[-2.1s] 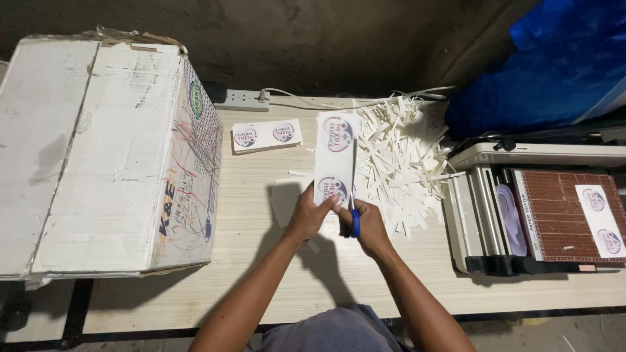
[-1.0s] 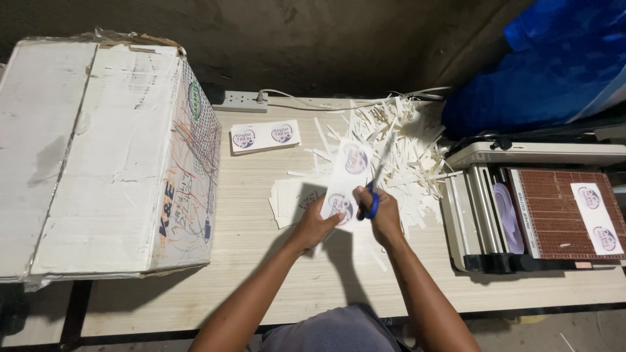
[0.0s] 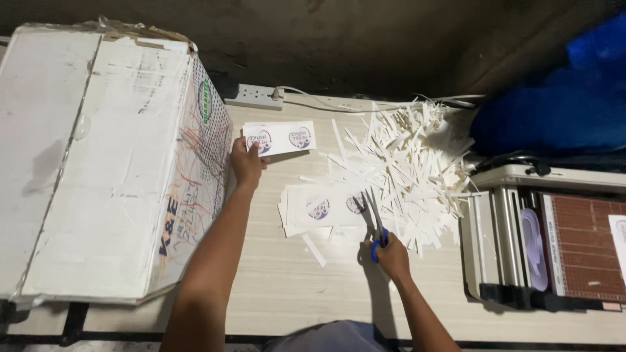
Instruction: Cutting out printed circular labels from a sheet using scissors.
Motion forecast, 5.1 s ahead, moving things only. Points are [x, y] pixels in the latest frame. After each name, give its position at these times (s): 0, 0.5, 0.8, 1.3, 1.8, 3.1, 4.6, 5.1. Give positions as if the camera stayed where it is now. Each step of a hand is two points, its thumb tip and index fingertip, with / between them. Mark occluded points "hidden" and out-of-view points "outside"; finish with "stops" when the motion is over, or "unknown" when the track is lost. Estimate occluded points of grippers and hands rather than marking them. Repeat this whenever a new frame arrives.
blue-handled scissors: [378, 225] [375, 223] [377, 222] [378, 226] [378, 229] [381, 228] [365, 234] [360, 232]
white sheet with two round logos: [335, 206] [335, 206] [335, 206] [335, 206] [338, 213] [358, 200] [301, 181] [307, 180]
left hand: [257, 142]/[254, 140] [292, 154]/[281, 141] [335, 201]/[330, 182] [417, 286]/[431, 276] [306, 215]/[300, 197] [341, 197]/[341, 191] [346, 194]/[344, 190] [352, 193]/[350, 188]
right hand: [367, 240]/[380, 243] [365, 239]/[378, 246] [369, 239]/[382, 244] [378, 247]/[385, 245] [375, 247]/[384, 248] [374, 245]/[385, 251] [348, 255]/[349, 251] [345, 253]/[346, 256]

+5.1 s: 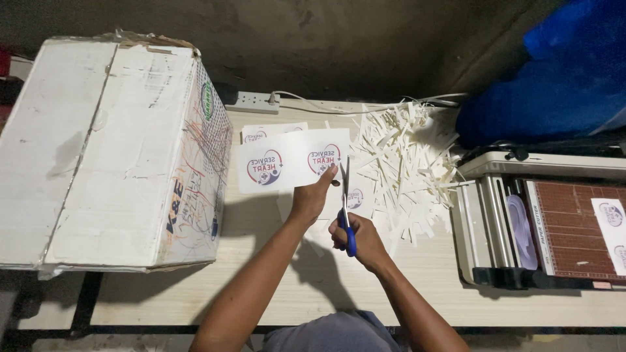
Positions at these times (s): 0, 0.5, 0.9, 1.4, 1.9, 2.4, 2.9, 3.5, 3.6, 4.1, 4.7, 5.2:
blue-handled scissors: [345, 207] [346, 205] [354, 196] [356, 195] [395, 176] [375, 186] [341, 219] [345, 213] [345, 213] [346, 208] [348, 201] [353, 199]
white sheet with two round logos: [294, 161] [292, 160] [301, 168] [303, 169] [325, 162] [336, 156] [315, 135] [323, 138] [323, 138] [325, 136] [332, 141] [336, 147]
left hand: [335, 169]/[334, 166] [336, 167]/[334, 166] [344, 179]/[342, 177] [346, 180]/[343, 175] [338, 198]/[340, 190] [338, 188]/[333, 173] [324, 165]/[319, 153] [329, 167]/[325, 153] [330, 166]/[325, 151] [330, 172]/[320, 150] [334, 178]/[327, 155] [338, 184]/[331, 163]
right hand: [331, 227]/[334, 231] [330, 224]/[338, 232] [337, 215]/[340, 222] [340, 214]/[345, 222] [370, 192]/[371, 189] [354, 202]/[358, 202] [328, 240]/[331, 243] [330, 231]/[336, 239] [330, 232]/[336, 240] [330, 227]/[337, 236] [332, 221]/[340, 229] [336, 217]/[341, 225]

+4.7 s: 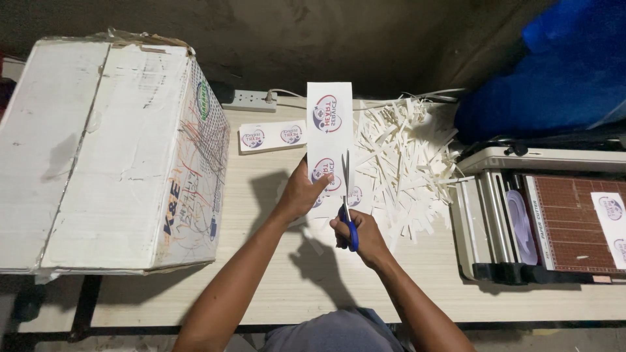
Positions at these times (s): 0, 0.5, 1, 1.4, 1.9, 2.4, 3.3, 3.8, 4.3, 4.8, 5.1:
blue-handled scissors: [346, 200] [351, 198] [353, 195] [360, 190] [361, 186] [365, 183] [409, 162] [377, 182] [334, 221] [336, 213] [337, 212]
white sheet with two round logos: [330, 140] [333, 147] [337, 153] [343, 159] [343, 162] [345, 169] [346, 196] [311, 193] [280, 171] [285, 171] [286, 170]
left hand: [332, 177]/[325, 154] [337, 183]/[329, 163] [339, 190]/[332, 172] [343, 196]/[339, 178] [345, 199]/[341, 181] [344, 205]/[343, 188] [322, 210]/[324, 192] [341, 210]/[341, 198] [318, 172]/[318, 170] [324, 171]/[324, 181] [326, 170]/[328, 170]
right hand: [330, 220]/[338, 228] [334, 216]/[340, 224] [337, 212]/[339, 219] [342, 206]/[344, 214] [341, 200]/[340, 203] [346, 198]/[345, 201] [383, 183]/[388, 184] [352, 198]/[354, 201] [320, 240]/[325, 244] [323, 233]/[325, 239] [321, 232]/[329, 240]

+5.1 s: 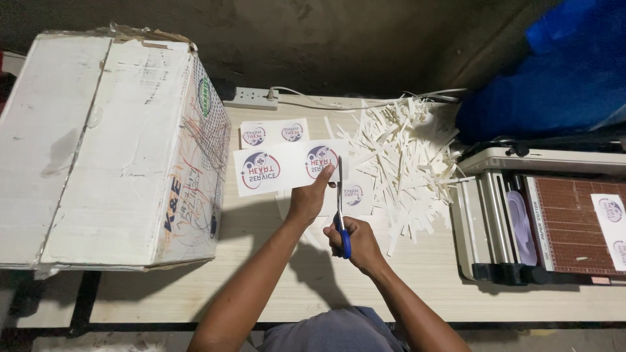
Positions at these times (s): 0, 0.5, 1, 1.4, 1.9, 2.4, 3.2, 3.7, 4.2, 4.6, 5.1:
blue-handled scissors: [340, 209] [350, 202] [385, 183] [384, 182] [377, 185] [342, 214] [345, 209] [345, 203] [349, 197] [351, 198] [358, 190]
white sheet with two round logos: [291, 166] [301, 171] [318, 168] [327, 164] [338, 156] [321, 128] [329, 128] [327, 133] [334, 140] [335, 141] [344, 150]
left hand: [331, 167]/[332, 167] [342, 178]/[340, 181] [345, 196]/[350, 170] [339, 202]/[336, 195] [344, 192]/[340, 185] [328, 168]/[324, 161] [333, 169]/[328, 163] [335, 174]/[331, 166] [340, 180]/[335, 170] [341, 183]/[336, 171] [345, 191]/[343, 179]
right hand: [324, 229]/[331, 237] [333, 220]/[338, 228] [361, 199]/[362, 196] [362, 196]/[362, 193] [353, 199]/[355, 202] [328, 235]/[331, 240] [330, 226]/[337, 236] [329, 222]/[336, 230] [332, 215]/[340, 223] [333, 216]/[341, 225] [341, 204]/[344, 213]

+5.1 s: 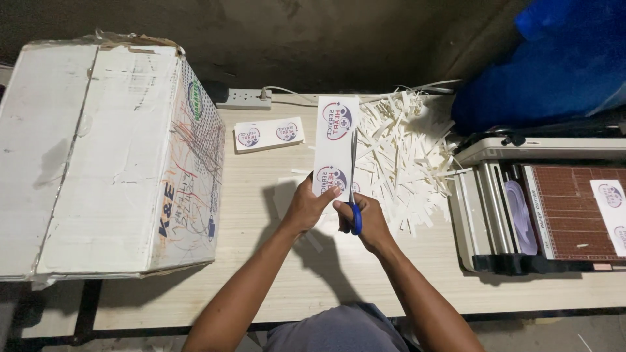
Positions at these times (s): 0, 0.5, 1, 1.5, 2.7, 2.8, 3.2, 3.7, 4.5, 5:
blue-handled scissors: [352, 188] [361, 178] [364, 176] [370, 177] [356, 218] [352, 221] stops
white sheet with two round logos: [335, 149] [342, 157] [348, 160] [349, 171] [275, 159] [272, 147] [269, 134] stops
left hand: [339, 189]/[336, 178] [342, 196]/[341, 184] [345, 202]/[344, 187] [348, 210]/[347, 194] [253, 176]/[252, 174] [249, 165]/[248, 163] [248, 143]/[247, 143] [275, 174]/[272, 169] [304, 198]/[286, 178] [304, 197]/[286, 177]
right hand: [335, 202]/[339, 212] [342, 193]/[342, 200] [345, 190]/[343, 196] [350, 190]/[348, 193] [352, 236]/[367, 234] [352, 240]/[365, 236] [348, 237]/[365, 233] stops

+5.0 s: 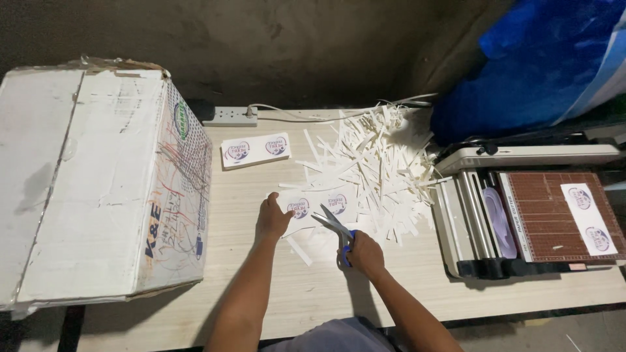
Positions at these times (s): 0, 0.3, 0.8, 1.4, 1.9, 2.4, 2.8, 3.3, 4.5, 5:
blue-handled scissors: [340, 231] [341, 229] [342, 230] [343, 234] [378, 207] [375, 187] [359, 188] [328, 223] [342, 205] [346, 207]
white sheet with two round logos: [317, 206] [317, 206] [317, 206] [318, 206] [305, 188] [302, 189] [283, 196] [261, 177] [286, 176] [289, 174]
left hand: [294, 212]/[276, 193] [295, 212]/[277, 194] [295, 211]/[277, 193] [291, 208]/[281, 203] [279, 191]/[278, 186] [243, 189]/[266, 180] [326, 204]/[326, 197] [309, 177]/[308, 174] [330, 186]/[326, 179] [328, 189]/[326, 184]
right hand: [339, 249]/[355, 243] [339, 249]/[356, 239] [340, 248]/[355, 238] [339, 253]/[358, 247] [359, 220]/[369, 222] [355, 202]/[358, 202] [339, 205]/[342, 204] [315, 244]/[319, 248] [325, 221]/[331, 229] [330, 223]/[332, 229]

